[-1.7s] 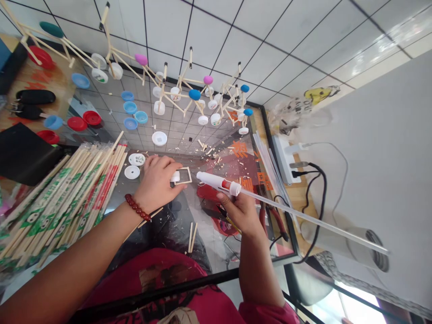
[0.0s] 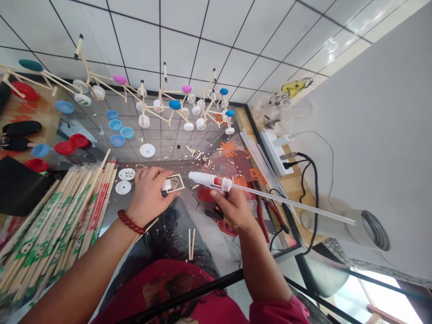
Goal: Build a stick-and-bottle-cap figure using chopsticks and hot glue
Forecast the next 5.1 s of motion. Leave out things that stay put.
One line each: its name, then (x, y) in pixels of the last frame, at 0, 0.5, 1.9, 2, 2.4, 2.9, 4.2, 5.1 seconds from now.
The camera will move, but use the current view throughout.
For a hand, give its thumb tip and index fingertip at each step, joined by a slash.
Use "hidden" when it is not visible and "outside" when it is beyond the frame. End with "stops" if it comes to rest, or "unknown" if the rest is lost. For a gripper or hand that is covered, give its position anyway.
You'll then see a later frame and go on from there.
white hot glue gun: (213, 182) (213, 172) (207, 170) (207, 170) (207, 169) (207, 169) (243, 170) (246, 175)
left hand: (175, 190)/(174, 174) (175, 190)/(175, 174) (174, 189)/(172, 175) (174, 189)/(173, 175) (174, 189)/(173, 175) (174, 189)/(173, 175) (174, 182)/(166, 161) (136, 214)/(138, 202)
right hand: (210, 190)/(204, 182) (211, 179)/(204, 179) (204, 177)/(207, 182) (205, 176)/(207, 182) (204, 177)/(205, 182) (204, 177)/(205, 182) (236, 176)/(236, 170) unknown

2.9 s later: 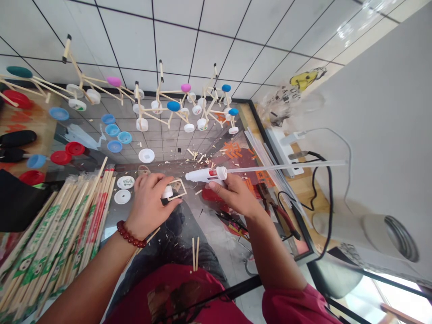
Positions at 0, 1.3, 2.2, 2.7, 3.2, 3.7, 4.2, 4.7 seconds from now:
white hot glue gun: (209, 175) (250, 173) (252, 178) stops
left hand: (176, 196)/(174, 180) (175, 189)/(166, 167) (135, 229)/(137, 214) (46, 241)/(100, 236) outside/(138, 290) (167, 304)/(175, 302) (128, 242)/(126, 231) (170, 268)/(177, 256)
right hand: (207, 183)/(208, 187) (242, 181)/(241, 173) unknown

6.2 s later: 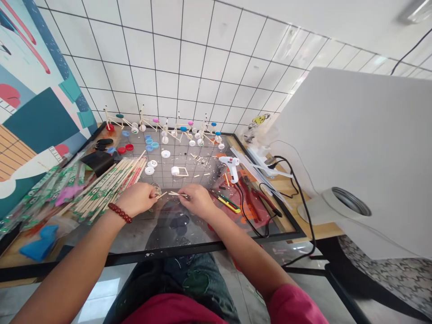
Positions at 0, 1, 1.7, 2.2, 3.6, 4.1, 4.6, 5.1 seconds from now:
short wooden stick: (161, 195) (178, 181) (181, 191) stops
short wooden stick: (175, 194) (180, 183) (183, 191) (185, 192) (179, 195) stops
short wooden stick: (176, 193) (180, 185) (183, 193) (184, 194) (191, 209) stops
left hand: (154, 198)/(151, 204) (185, 183)/(178, 181) (191, 199)/(184, 200) (191, 202)/(184, 203) (180, 192)/(174, 193) (177, 190)/(177, 190) (175, 188)/(173, 193) (178, 183)/(173, 194)
right hand: (180, 196)/(178, 198) (173, 191)/(180, 199) (173, 210)/(173, 174) (175, 209)/(174, 174) (184, 192)/(179, 182) (188, 190)/(185, 192) (187, 191)/(187, 197) (185, 189)/(186, 196)

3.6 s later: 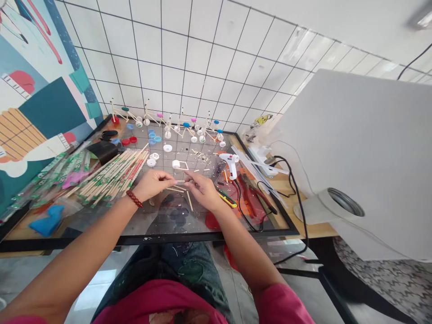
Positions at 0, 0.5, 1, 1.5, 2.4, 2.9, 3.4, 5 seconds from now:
short wooden stick: (180, 182) (182, 181) (181, 182) (182, 180) (177, 182) (170, 176) (169, 177) (157, 159)
left hand: (179, 182)/(174, 184) (177, 181)/(177, 182) (176, 179)/(173, 184) (178, 174)/(173, 185) (182, 178)/(180, 175) (174, 170)/(171, 169) (177, 170)/(175, 174) (159, 163)/(160, 159)
right hand: (184, 184)/(179, 174) (188, 182)/(185, 184) (186, 183)/(187, 189) (185, 181)/(185, 188) (180, 191)/(179, 195) (179, 189)/(174, 187) (205, 172)/(202, 172) (254, 191)/(256, 197)

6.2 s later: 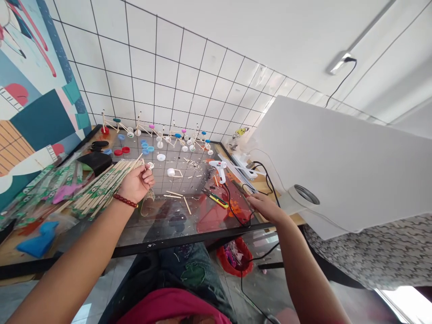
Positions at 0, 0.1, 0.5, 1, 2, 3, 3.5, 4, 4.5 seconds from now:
red-handled pliers: (248, 193) (246, 193) (216, 183) (204, 190) (189, 192) (191, 191) (190, 189) (189, 192) (189, 194)
short wooden stick: (144, 165) (143, 165) (148, 168) (158, 176) (168, 185) (162, 178) (170, 181) (173, 184) (175, 189)
left hand: (146, 166)/(147, 168) (145, 162)/(147, 169) (149, 163)/(151, 166) (161, 174)/(161, 170) (176, 183)/(173, 188) (164, 176)/(166, 173) (172, 185)/(172, 181) (178, 183)/(177, 189) (181, 186)/(179, 194)
right hand: (243, 196)/(251, 205) (242, 195)/(250, 203) (216, 191)/(214, 189) (206, 206)/(201, 198) (189, 206)/(184, 200) (189, 203)/(186, 198) (190, 203)/(186, 196) (192, 207)/(187, 200) (193, 209)/(187, 203)

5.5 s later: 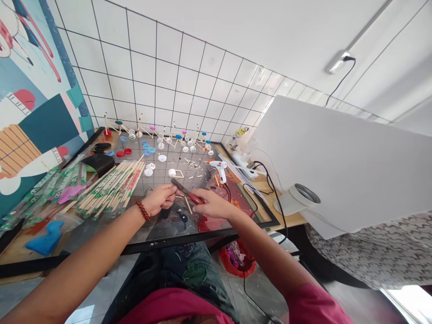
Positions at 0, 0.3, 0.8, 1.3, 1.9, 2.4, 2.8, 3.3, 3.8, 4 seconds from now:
red-handled pliers: (188, 193) (188, 193) (183, 188) (188, 188) (184, 190) (188, 194) (185, 193) (181, 187) (197, 189) (227, 196)
short wooden stick: (175, 191) (174, 191) (174, 191) (174, 191) (174, 190) hidden hidden hidden (179, 185) (177, 182)
left hand: (183, 186)/(178, 195) (185, 189)/(177, 196) (180, 182)/(172, 188) (179, 183)/(182, 190) (185, 186)/(178, 193) (189, 191)/(181, 198) (186, 188)/(178, 197) (182, 182)/(172, 192) (184, 185)/(177, 193) (181, 181)/(175, 188)
right hand: (195, 209)/(196, 205) (196, 206)/(197, 206) (189, 198)/(191, 189) (197, 200)/(195, 198) (191, 202)/(193, 197) (200, 208)/(197, 201) (194, 209)/(194, 199) (189, 201)/(190, 194) (206, 210)/(196, 199) (225, 201)/(219, 191)

